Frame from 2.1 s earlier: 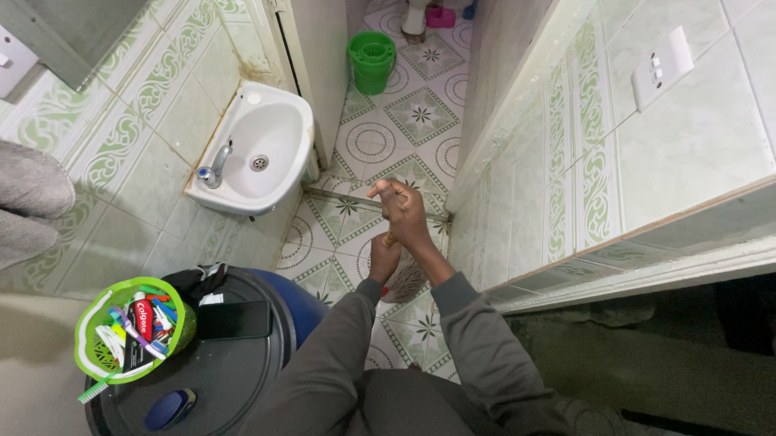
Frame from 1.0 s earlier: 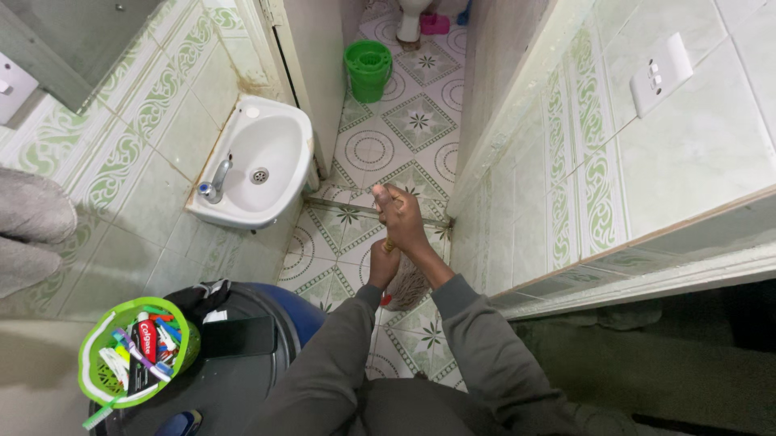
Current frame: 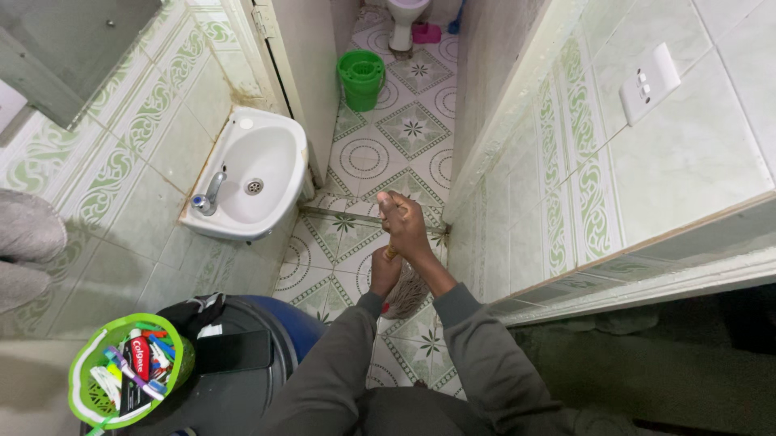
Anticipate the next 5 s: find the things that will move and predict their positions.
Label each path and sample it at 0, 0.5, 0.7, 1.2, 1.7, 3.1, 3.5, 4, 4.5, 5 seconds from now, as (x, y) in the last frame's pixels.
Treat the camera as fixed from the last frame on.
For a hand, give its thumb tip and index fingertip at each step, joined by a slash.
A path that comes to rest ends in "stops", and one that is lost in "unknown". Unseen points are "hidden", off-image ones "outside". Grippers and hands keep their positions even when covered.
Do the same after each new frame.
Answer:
string mop with wooden handle: (405, 294) (402, 293) (401, 293) (380, 278) (294, 216) (362, 254) (421, 259) (434, 305) (404, 316) (347, 308)
left hand: (400, 252)/(400, 257) (401, 251)/(401, 257) (401, 252)/(400, 258) (397, 214)/(393, 216) (350, 204)/(347, 209) (419, 236)/(408, 229) (462, 252)/(454, 239) (460, 269)/(453, 271) (424, 274)/(415, 275) (377, 242)/(369, 247)
right hand: (384, 198)/(387, 219) (380, 200)/(384, 221) (378, 202)/(381, 222) (377, 161)/(383, 190) (348, 188)/(355, 214) (380, 227)/(388, 244) (428, 228)/(430, 242) (447, 223)/(445, 247) (418, 238)/(414, 259) (359, 215)/(359, 238)

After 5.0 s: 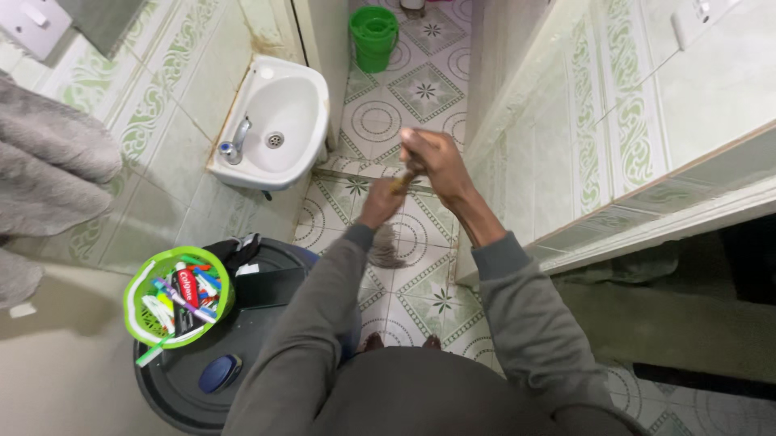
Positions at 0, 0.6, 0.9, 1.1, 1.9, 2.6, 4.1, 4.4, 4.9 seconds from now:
string mop with wooden handle: (386, 242) (367, 162) (422, 164) (452, 165) (440, 185) (329, 198) (474, 267) (497, 278) (456, 252)
left hand: (407, 185)/(399, 191) (424, 147)/(419, 148) (481, 167)/(478, 167) (499, 169)/(499, 169) (488, 197)/(483, 195) (378, 196)/(377, 196) (507, 235)/(504, 237) (511, 227)/(501, 237) (468, 200)/(459, 209)
right hand: (409, 133)/(405, 160) (416, 119)/(425, 145) (491, 127)/(495, 151) (508, 130)/(511, 153) (499, 147)/(495, 165) (359, 170)/(366, 186) (510, 206)/(506, 219) (520, 179)/(516, 203) (458, 131)/(455, 151)

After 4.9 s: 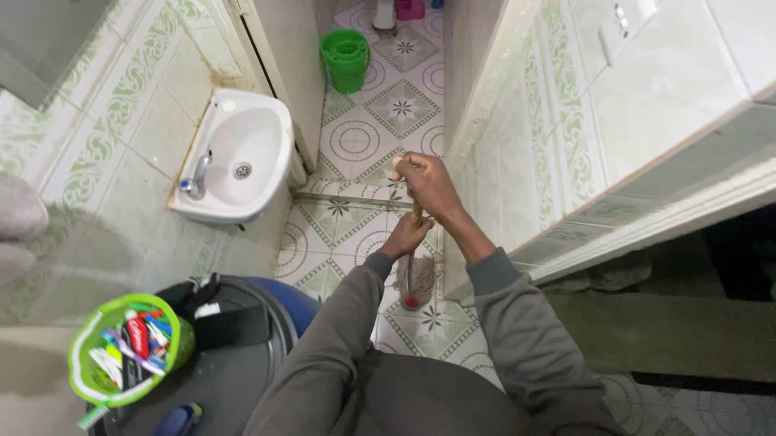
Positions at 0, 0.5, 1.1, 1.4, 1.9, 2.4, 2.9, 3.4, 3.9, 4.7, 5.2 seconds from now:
string mop with wooden handle: (415, 279) (352, 233) (379, 154) (417, 158) (442, 144) (419, 140) (366, 131) (308, 117) (314, 130) (323, 85) (325, 98)
left hand: (431, 222)/(424, 231) (405, 159)/(397, 167) (424, 134)/(416, 126) (456, 146)/(451, 138) (473, 155)/(469, 147) (435, 131)/(434, 125) (386, 126)/(386, 114) (350, 123)/(351, 128) (370, 116)/(368, 116) (368, 87)/(360, 82) (362, 127)/(361, 128)
right hand: (397, 161)/(398, 179) (365, 66)/(371, 96) (363, 80)/(386, 109) (429, 92)/(451, 117) (475, 93)/(472, 118) (420, 64)/(408, 62) (373, 62)/(363, 64) (341, 79)/(330, 80) (374, 50)/(360, 59) (340, 27)/(328, 37) (338, 86)/(331, 91)

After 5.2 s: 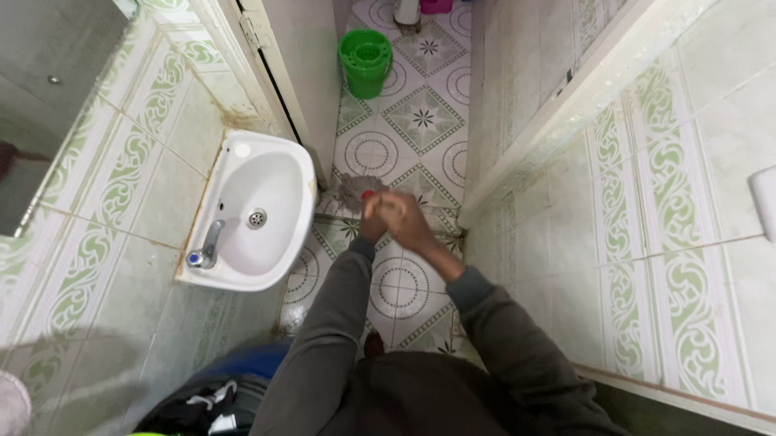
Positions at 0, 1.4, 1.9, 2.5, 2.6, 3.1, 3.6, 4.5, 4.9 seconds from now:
string mop with wooden handle: (359, 191) (357, 189) (375, 183) (350, 152) (347, 144) (337, 133) (420, 130) (428, 129) (421, 134)
left hand: (397, 204)/(395, 204) (400, 206)/(387, 193) (397, 201)/(393, 201) (390, 148)/(387, 143) (389, 140)/(388, 136) (385, 122)/(380, 124) (483, 150)/(472, 132) (476, 138)/(469, 118) (492, 146)/(480, 147)
right hand: (383, 211)/(373, 215) (405, 218)/(396, 226) (383, 205)/(378, 212) (381, 100)/(373, 110) (375, 83)/(368, 94) (358, 77)/(355, 92) (453, 105)/(446, 113) (441, 69)/(441, 72) (515, 36)/(516, 36)

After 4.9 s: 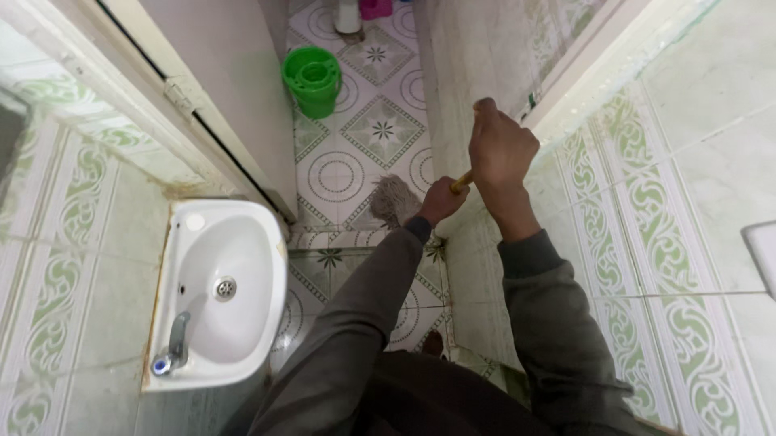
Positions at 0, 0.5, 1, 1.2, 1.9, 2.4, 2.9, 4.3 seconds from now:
string mop with wooden handle: (395, 201) (376, 208) (331, 217) (319, 224) (295, 215) (301, 235) (341, 212) (410, 232)
left hand: (468, 189)/(456, 189) (445, 197)/(432, 199) (398, 210)/(389, 209) (370, 221)/(364, 215) (324, 228)/(319, 222) (345, 208)/(334, 201) (398, 190)/(390, 184) (479, 215)/(468, 214)
right hand: (477, 113)/(478, 111) (463, 126)/(462, 122) (413, 159)/(404, 155) (348, 201)/(340, 206) (270, 238)/(272, 253) (304, 185)/(314, 204) (374, 178)/(370, 182) (519, 163)/(503, 186)

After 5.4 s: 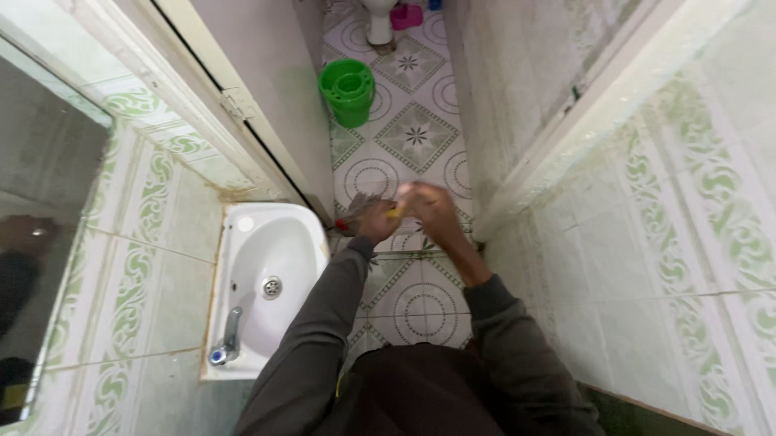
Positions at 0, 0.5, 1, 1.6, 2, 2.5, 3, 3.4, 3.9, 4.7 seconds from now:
string mop with wooden handle: (353, 216) (340, 191) (346, 149) (356, 61) (332, 16) (333, 60) (368, 54) (390, 54) (468, 34) (433, 77)
left hand: (402, 216)/(397, 202) (366, 211)/(356, 194) (378, 140)/(369, 138) (393, 70)/(392, 66) (371, 46)/(364, 45) (366, 56)/(357, 54) (404, 64)/(402, 70) (449, 70)/(444, 75) (509, 64)/(503, 59) (475, 112)/(472, 108)
right hand: (408, 195)/(400, 196) (319, 208)/(322, 218) (350, 78)/(364, 103) (372, 8)/(371, 24) (334, 7)/(349, 25) outside/(346, 3) outside (437, 2)/(453, 19) outside (531, 22)/(514, 36)

